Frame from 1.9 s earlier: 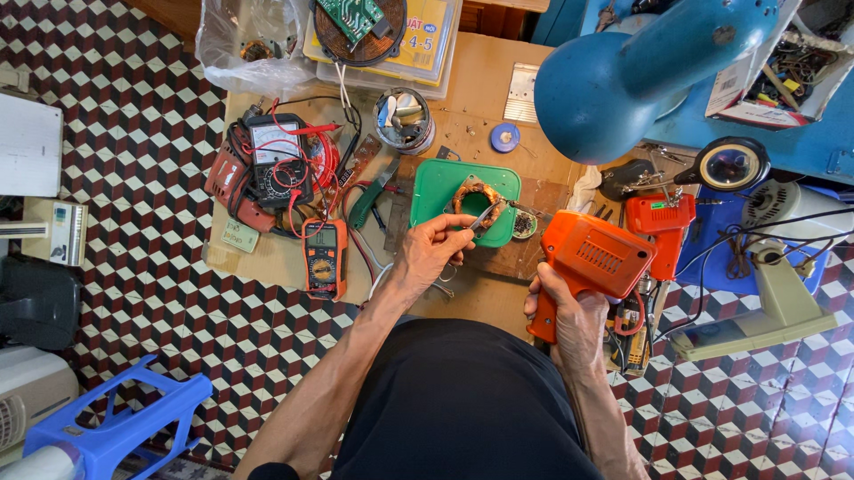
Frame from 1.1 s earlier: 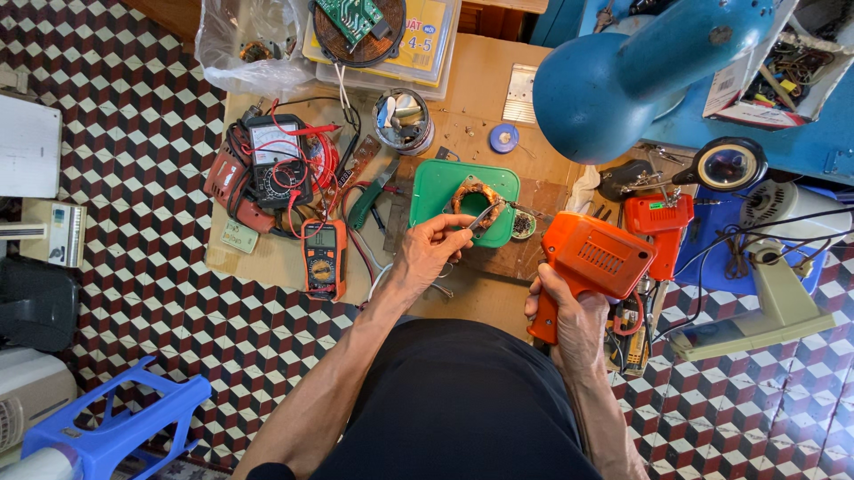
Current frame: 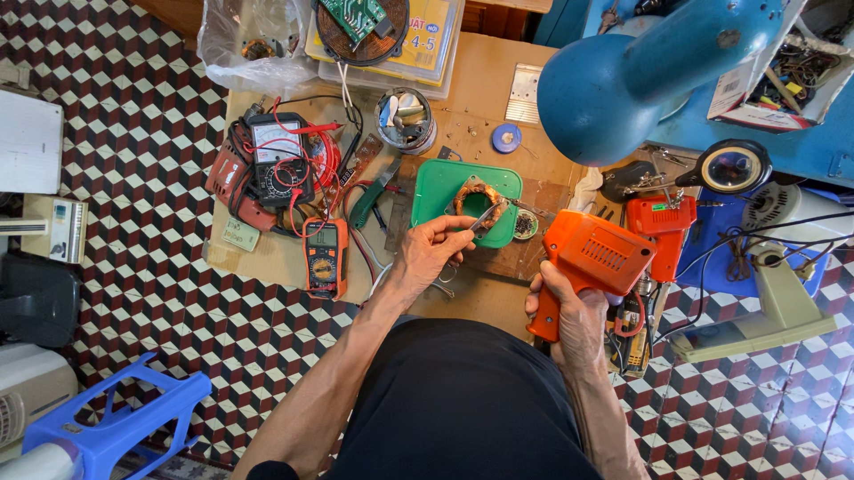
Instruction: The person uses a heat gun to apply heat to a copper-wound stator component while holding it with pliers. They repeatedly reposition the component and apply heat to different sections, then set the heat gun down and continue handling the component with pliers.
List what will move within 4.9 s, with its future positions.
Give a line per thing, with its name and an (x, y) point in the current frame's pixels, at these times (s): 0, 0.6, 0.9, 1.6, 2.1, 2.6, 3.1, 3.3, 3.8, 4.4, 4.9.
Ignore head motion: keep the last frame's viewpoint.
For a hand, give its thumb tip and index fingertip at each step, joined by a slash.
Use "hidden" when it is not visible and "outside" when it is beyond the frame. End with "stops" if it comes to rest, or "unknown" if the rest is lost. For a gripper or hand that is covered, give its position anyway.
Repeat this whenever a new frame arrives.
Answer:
orange soldering gun: (592, 259) (593, 257) (592, 257) (593, 259) (593, 264) (594, 260) (631, 281) (645, 298) (651, 306) (588, 221) (592, 215)
steel locking forceps: (464, 237) (463, 236) (461, 236) (460, 235) (460, 235) (459, 236) (457, 237) (460, 235) (474, 235) (484, 226) (481, 234)
copper-wound stator: (478, 203) (479, 204) (479, 205) (478, 206) (478, 206) (479, 206) (475, 206) (480, 207) (492, 198) (500, 190) (489, 192)
right hand: (548, 267)/(548, 262) (548, 269)/(549, 262) (547, 267)/(548, 262) (547, 269)/(549, 262) (549, 274)/(548, 269) (550, 271)/(550, 266) (580, 286)/(586, 274) (595, 300)/(604, 289) (624, 302)/(611, 306) (566, 213)/(557, 218) (542, 228)/(549, 241)

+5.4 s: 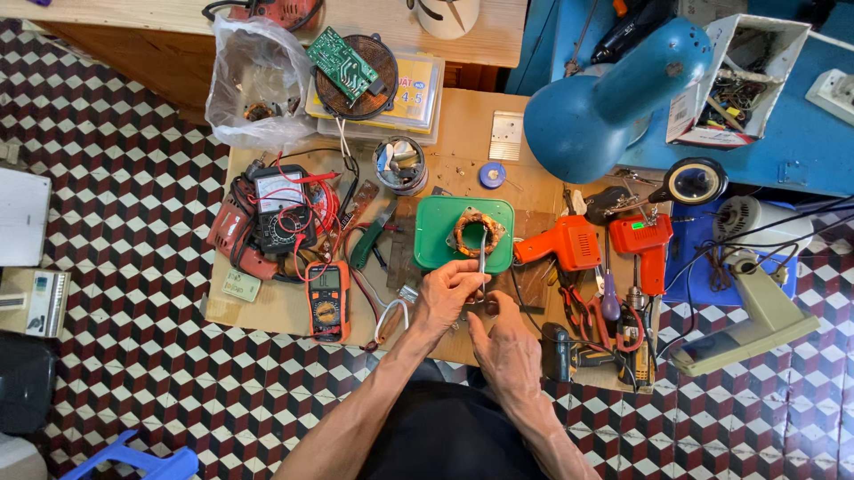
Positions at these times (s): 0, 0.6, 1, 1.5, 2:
steel locking forceps: (482, 267) (470, 275) (450, 295) (430, 247) (415, 246)
copper-wound stator: (476, 233) (463, 238) (455, 238) stops
left hand: (481, 279)/(482, 270) (469, 284)/(473, 275) (446, 296)/(453, 291) (422, 233)/(426, 224) (460, 316)/(461, 322)
right hand: (471, 315)/(492, 292) (450, 313)/(470, 313) (413, 336)/(453, 330) (419, 367)/(452, 333) (473, 353)/(488, 335)

